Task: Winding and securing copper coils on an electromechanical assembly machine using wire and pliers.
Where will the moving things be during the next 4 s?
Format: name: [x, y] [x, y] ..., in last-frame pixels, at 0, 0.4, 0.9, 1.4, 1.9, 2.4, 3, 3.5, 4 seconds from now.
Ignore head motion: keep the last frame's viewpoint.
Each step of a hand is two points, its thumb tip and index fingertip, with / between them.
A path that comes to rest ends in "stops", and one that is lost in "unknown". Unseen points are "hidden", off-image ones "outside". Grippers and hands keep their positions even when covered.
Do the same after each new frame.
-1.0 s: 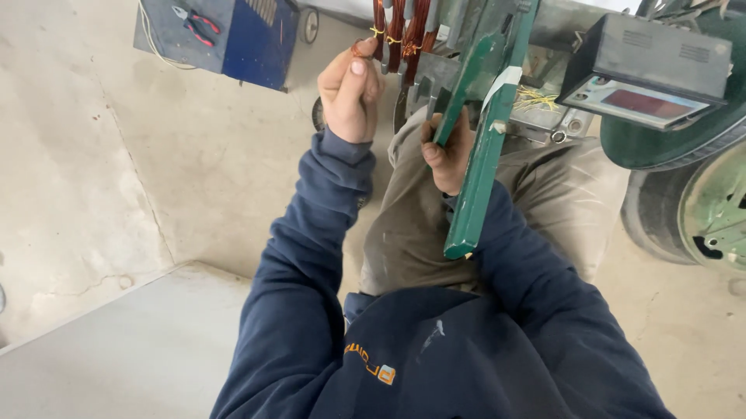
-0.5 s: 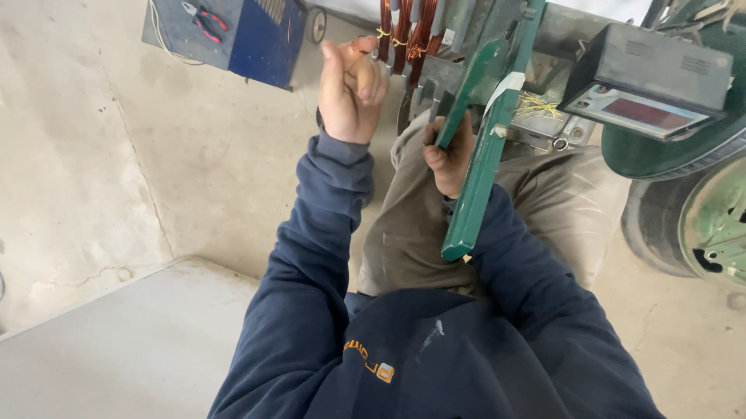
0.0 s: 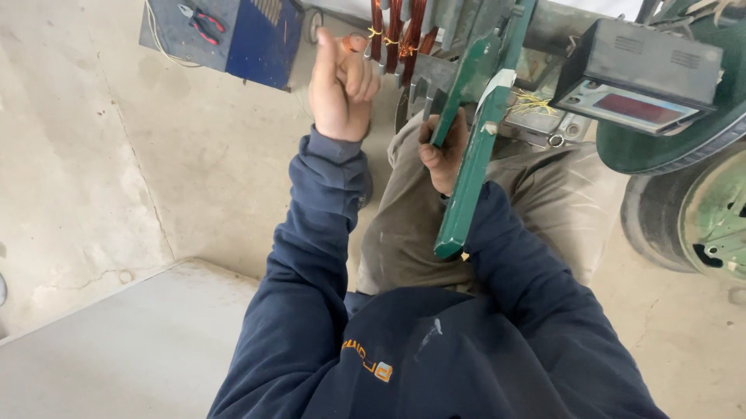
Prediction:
green winding arm with coil form: [474, 111] [471, 108] [459, 100] [445, 105] [431, 106] [436, 95] [478, 69] [465, 91] [462, 77]
copper coils with yellow ties: [399, 35] [396, 33] [387, 34] [382, 40] [372, 35] [395, 6] [386, 20] [390, 28] [392, 7]
steel wrench: [563, 128] [563, 128] [563, 128] [563, 128] [563, 128] [563, 128] [641, 189] [522, 245] [497, 156]
left hand: [317, 37]/[358, 46] [330, 33]/[339, 44] [353, 30]/[340, 39] [358, 61]/[358, 51] [347, 55]/[346, 38] [379, 69]/[357, 29] [449, 142]/[408, 78] [459, 128]/[450, 90] [448, 117]/[442, 95]
right hand: [422, 154]/[434, 125] [418, 150]/[434, 124] [416, 146]/[441, 104] [403, 148]/[412, 132] [411, 152]/[425, 128] [537, 144]/[588, 111] [652, 203]/[666, 191] [564, 197]/[515, 213] [500, 167]/[485, 140]

